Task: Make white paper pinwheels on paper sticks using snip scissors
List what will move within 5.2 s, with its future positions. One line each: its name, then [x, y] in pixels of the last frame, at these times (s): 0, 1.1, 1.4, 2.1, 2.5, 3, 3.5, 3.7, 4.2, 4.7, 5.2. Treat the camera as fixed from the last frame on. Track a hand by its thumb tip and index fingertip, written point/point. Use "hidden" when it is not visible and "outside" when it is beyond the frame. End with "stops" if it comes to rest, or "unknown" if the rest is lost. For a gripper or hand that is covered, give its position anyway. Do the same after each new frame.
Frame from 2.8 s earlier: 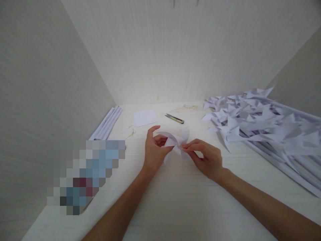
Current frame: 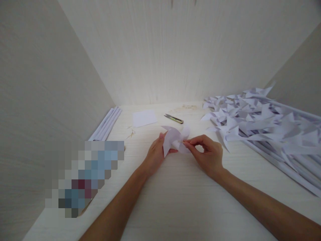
white paper pinwheel head: [175, 139] [176, 140] [175, 140] [177, 141] [178, 141] [178, 141] [179, 142] stops
left hand: [164, 132]/[177, 134] [173, 139]/[176, 135] [173, 139]/[175, 135] [175, 140]/[178, 138] [176, 142]/[179, 139] [176, 142]/[180, 139] [176, 144]/[179, 138] [176, 142]/[180, 137] [177, 145]/[182, 137] stops
right hand: [185, 143]/[189, 146] [183, 145]/[185, 146] [184, 145]/[186, 147] [186, 147]/[187, 153] [187, 145]/[188, 152] [187, 145]/[188, 152] [187, 145]/[188, 152] [187, 145]/[188, 152] [186, 145]/[187, 151] stops

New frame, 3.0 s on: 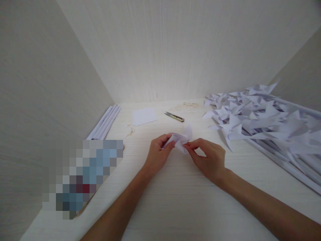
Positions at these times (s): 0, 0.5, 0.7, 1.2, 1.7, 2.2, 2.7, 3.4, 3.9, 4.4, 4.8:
left hand: [176, 141]/[180, 138] [177, 143]/[180, 136] [177, 141]/[180, 136] [178, 144]/[182, 136] [177, 144]/[182, 136] [177, 145]/[182, 136] [178, 141]/[180, 135] [178, 142]/[183, 139] [176, 142]/[181, 139] [181, 145]/[186, 140] [185, 145]/[187, 138]
right hand: [188, 144]/[189, 152] [188, 144]/[189, 151] [188, 144]/[189, 151] [187, 144]/[188, 150] [186, 145]/[187, 150] [186, 145]/[186, 150] [187, 143]/[188, 149] [185, 145]/[187, 151] [182, 143]/[191, 145] [181, 144]/[191, 125] [180, 144]/[191, 122]

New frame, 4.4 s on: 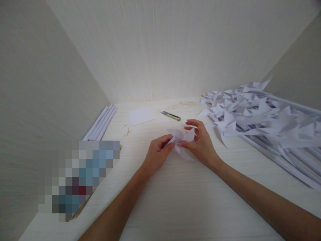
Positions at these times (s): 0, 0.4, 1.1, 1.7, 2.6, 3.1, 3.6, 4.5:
white paper pinwheel head: [181, 141] [180, 139] [179, 141] [175, 138] [174, 140] [177, 139] [178, 137] [185, 137]
left hand: [177, 143]/[182, 138] [180, 143]/[182, 136] [180, 143]/[179, 135] [173, 137]/[165, 125] [173, 138]/[165, 124] [175, 138]/[170, 125] [171, 137]/[167, 123] [159, 132]/[153, 123]
right hand: [177, 142]/[187, 123] [176, 142]/[186, 120] [176, 147]/[184, 121] [184, 138]/[184, 122] [178, 142]/[180, 130] [175, 143]/[174, 135] [176, 145]/[177, 131] [182, 141]/[181, 134]

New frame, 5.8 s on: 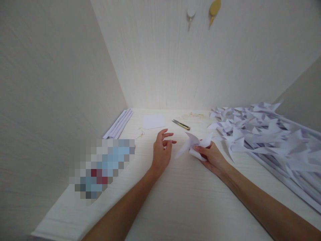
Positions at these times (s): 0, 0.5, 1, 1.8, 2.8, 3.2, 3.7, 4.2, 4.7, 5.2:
white paper pinwheel head: [194, 145] [196, 141] [196, 139] [209, 138] [207, 137] [202, 137] [200, 137] [194, 136] [194, 135] [196, 138]
rolled white paper stick: hidden hidden hidden [176, 163] [178, 177] [177, 179] [176, 178] [176, 176] stops
left hand: [170, 142]/[168, 130] [148, 122]/[151, 119] [129, 120]/[128, 123] [187, 142]/[187, 136] [193, 149]/[198, 143] [194, 151]/[198, 145] [193, 150]/[195, 157] [191, 148]/[186, 155] [191, 147]/[187, 154] [193, 150]/[188, 157]
right hand: [192, 148]/[192, 143] [194, 145]/[195, 143] [196, 143]/[196, 141] [209, 139]/[210, 139] [204, 139]/[204, 138] [201, 140]/[201, 140] [201, 140]/[200, 140] [202, 139]/[201, 139] [203, 135]/[200, 136] [202, 135]/[204, 140]

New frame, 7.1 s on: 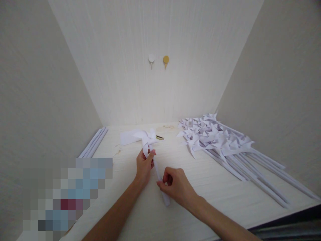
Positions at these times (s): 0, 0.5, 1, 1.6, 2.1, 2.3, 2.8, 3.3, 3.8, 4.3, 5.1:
white paper pinwheel head: [146, 139] [157, 128] [193, 101] [201, 118] hidden hidden hidden hidden hidden hidden hidden
rolled white paper stick: [158, 173] [172, 159] [212, 121] [219, 128] hidden hidden hidden hidden hidden hidden hidden
white paper square: [128, 138] [128, 138] [128, 138] [128, 138] [128, 138] [128, 138] [128, 138] [128, 138] [136, 135] [135, 134] [154, 156]
left hand: [156, 149]/[153, 154] [163, 153]/[154, 143] [165, 153]/[157, 145] [165, 153]/[159, 146] [164, 154]/[160, 147] [165, 154]/[162, 148] [151, 146]/[149, 144] [138, 141]/[136, 140] [135, 137]/[135, 141] [132, 135]/[133, 138] [145, 152]/[141, 157]
right hand: [160, 183]/[165, 185] [176, 166]/[181, 169] [214, 125]/[217, 125] [220, 128]/[221, 129] [218, 127]/[223, 128] [218, 120]/[220, 120] [165, 153]/[163, 155] [165, 153]/[165, 154] [164, 154]/[164, 156] [163, 155]/[163, 156] [162, 153]/[166, 158]

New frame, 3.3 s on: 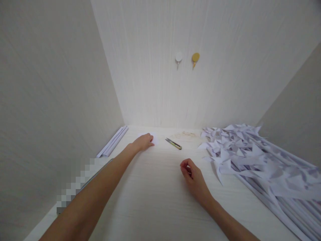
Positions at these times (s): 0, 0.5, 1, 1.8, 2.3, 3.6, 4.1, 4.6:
white paper square: [151, 140] [152, 140] [152, 139] [168, 173] [174, 172] [173, 195] [182, 194] [180, 191]
left hand: [154, 146]/[152, 144] [151, 141]/[150, 145] [149, 139]/[149, 142] [159, 162]/[154, 166] [166, 171]/[161, 178] [180, 193]/[181, 193] [184, 196]/[182, 181] [183, 195]/[182, 185]
right hand: [182, 168]/[182, 170] [181, 170]/[180, 171] [180, 170]/[179, 172] [179, 168]/[183, 175] [184, 163]/[184, 165] [181, 169]/[178, 164] [179, 168]/[181, 174] [182, 166]/[178, 170]

